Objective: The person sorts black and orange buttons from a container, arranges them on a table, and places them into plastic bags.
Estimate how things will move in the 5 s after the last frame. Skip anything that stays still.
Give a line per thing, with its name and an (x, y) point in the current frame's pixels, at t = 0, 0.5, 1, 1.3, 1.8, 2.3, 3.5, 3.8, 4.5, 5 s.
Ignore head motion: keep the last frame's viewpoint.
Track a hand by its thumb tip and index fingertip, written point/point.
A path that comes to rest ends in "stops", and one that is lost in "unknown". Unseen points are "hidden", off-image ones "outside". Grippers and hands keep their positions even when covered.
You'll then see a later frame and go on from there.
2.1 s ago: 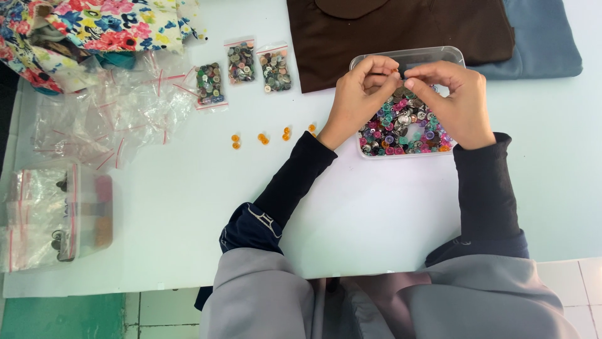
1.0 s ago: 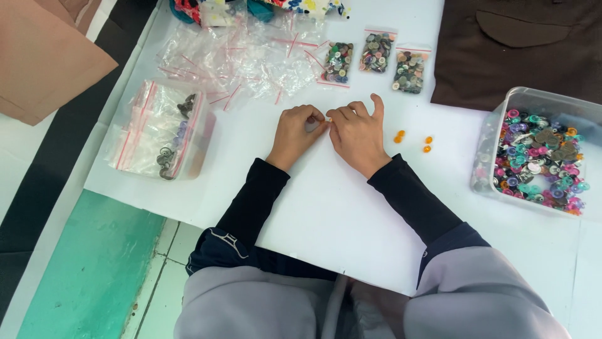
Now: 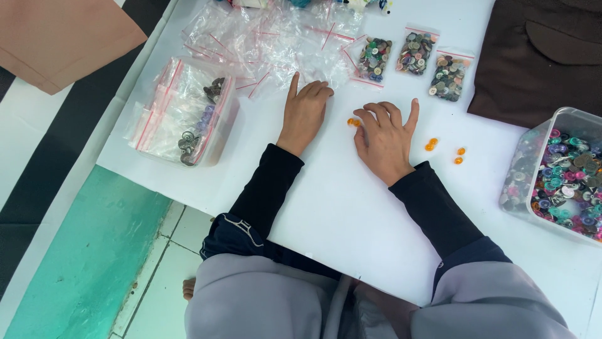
small clear zip bag: (327, 79) (373, 104) (355, 131) (361, 131) (371, 124) (371, 127) (355, 142) (350, 136) (342, 138) (343, 139)
left hand: (324, 98)/(330, 95) (348, 109)/(355, 106) (346, 106)/(369, 122) (361, 121)/(377, 130) (359, 125)/(371, 132) (352, 130)/(357, 115) (351, 117)/(358, 114) (351, 119)/(350, 117) (356, 120)/(349, 118) (356, 126)/(355, 120)
right hand: (362, 128)/(357, 113) (391, 109)/(397, 98) (380, 123)/(386, 113) (389, 117)/(391, 111) (401, 106)/(401, 103) (396, 107)/(398, 104) (371, 119)/(375, 111) (372, 117)/(374, 111) (362, 127)/(360, 125) (361, 125)/(360, 117)

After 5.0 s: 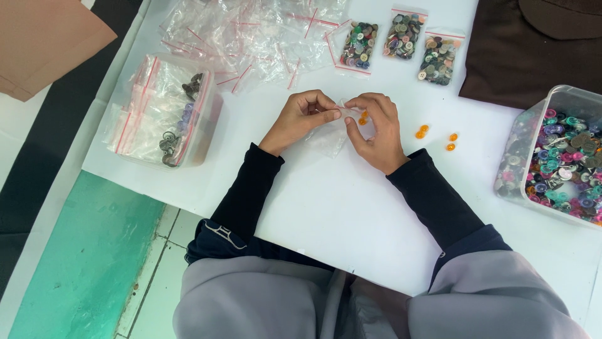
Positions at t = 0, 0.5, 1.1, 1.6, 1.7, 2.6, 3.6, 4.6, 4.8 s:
small clear zip bag: (330, 131) (332, 138) (322, 128) (304, 99) (306, 99) (331, 123) (342, 128) (360, 115) (398, 130)
orange button: (338, 111) (338, 111) hidden hidden hidden (320, 142) (325, 147) (350, 136) (382, 148)
orange button: hidden (345, 113) hidden hidden hidden (323, 140) (329, 147) (356, 138) (388, 149)
pair of orange buttons: (363, 118) (363, 118) (363, 118) (363, 118) (363, 118) (363, 118) (372, 103) (356, 134) (388, 146)
pair of orange buttons: (395, 125) (395, 125) (395, 125) (395, 125) hidden hidden hidden (417, 111) (448, 107)
left hand: (343, 116)/(342, 110) (338, 113)/(357, 119) (333, 102)/(353, 115) (287, 72)/(321, 65) (290, 70)/(322, 66) (327, 98)/(357, 98) (338, 115)/(363, 109) (355, 88)/(382, 92) (397, 111)/(424, 115)
right hand: (348, 116)/(346, 107) (351, 120)/(350, 122) (359, 119)/(352, 110) (350, 120)/(332, 114) (350, 118)/(335, 116) (371, 101)/(361, 93) (371, 110)/(366, 96) (419, 118)/(414, 110) (446, 113)/(444, 101)

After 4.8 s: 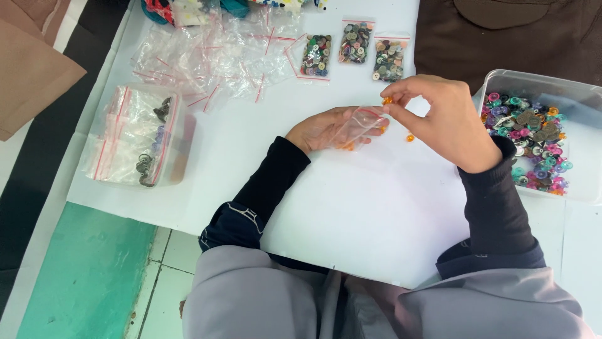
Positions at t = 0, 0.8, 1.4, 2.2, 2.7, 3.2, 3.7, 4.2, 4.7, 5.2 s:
small clear zip bag: (357, 128) (339, 104) (354, 126) (344, 110) (350, 127) (338, 100) (373, 91) (371, 80) (371, 84) (371, 86)
orange button: (347, 147) (335, 126) (340, 141) (332, 129) (336, 138) (331, 124) hidden hidden hidden hidden
orange button: (351, 147) (340, 128) (344, 143) (336, 132) (340, 141) (336, 126) hidden hidden hidden hidden
pair of orange buttons: (350, 144) (344, 123) (345, 138) (337, 127) (340, 136) (339, 117) hidden hidden hidden hidden
pair of orange buttons: (387, 101) (348, 127) (349, 141) (342, 131) (345, 141) (342, 124) hidden hidden hidden hidden
pair of orange buttons: (384, 126) (382, 128) (383, 101) (346, 132) (348, 140) (347, 124) hidden hidden hidden hidden
pair of orange buttons: (410, 137) (410, 137) (410, 137) (393, 127) (369, 109) (341, 114) hidden hidden hidden hidden
left hand: (352, 111)/(380, 112) (324, 74)/(355, 71) (359, 106)/(380, 108) (339, 81)/(366, 81) (354, 102)/(377, 108) (317, 69)/(348, 70) (362, 107)/(359, 78) (357, 100)/(357, 95) (369, 117)/(365, 102) (366, 117)/(359, 112)
right hand: (386, 107)/(383, 96) (382, 132)/(375, 122) (381, 111)/(380, 97) (400, 132)/(395, 127) (376, 111)/(367, 98) (359, 97)/(369, 87) (369, 100)/(368, 100) (370, 101)/(370, 94) stops

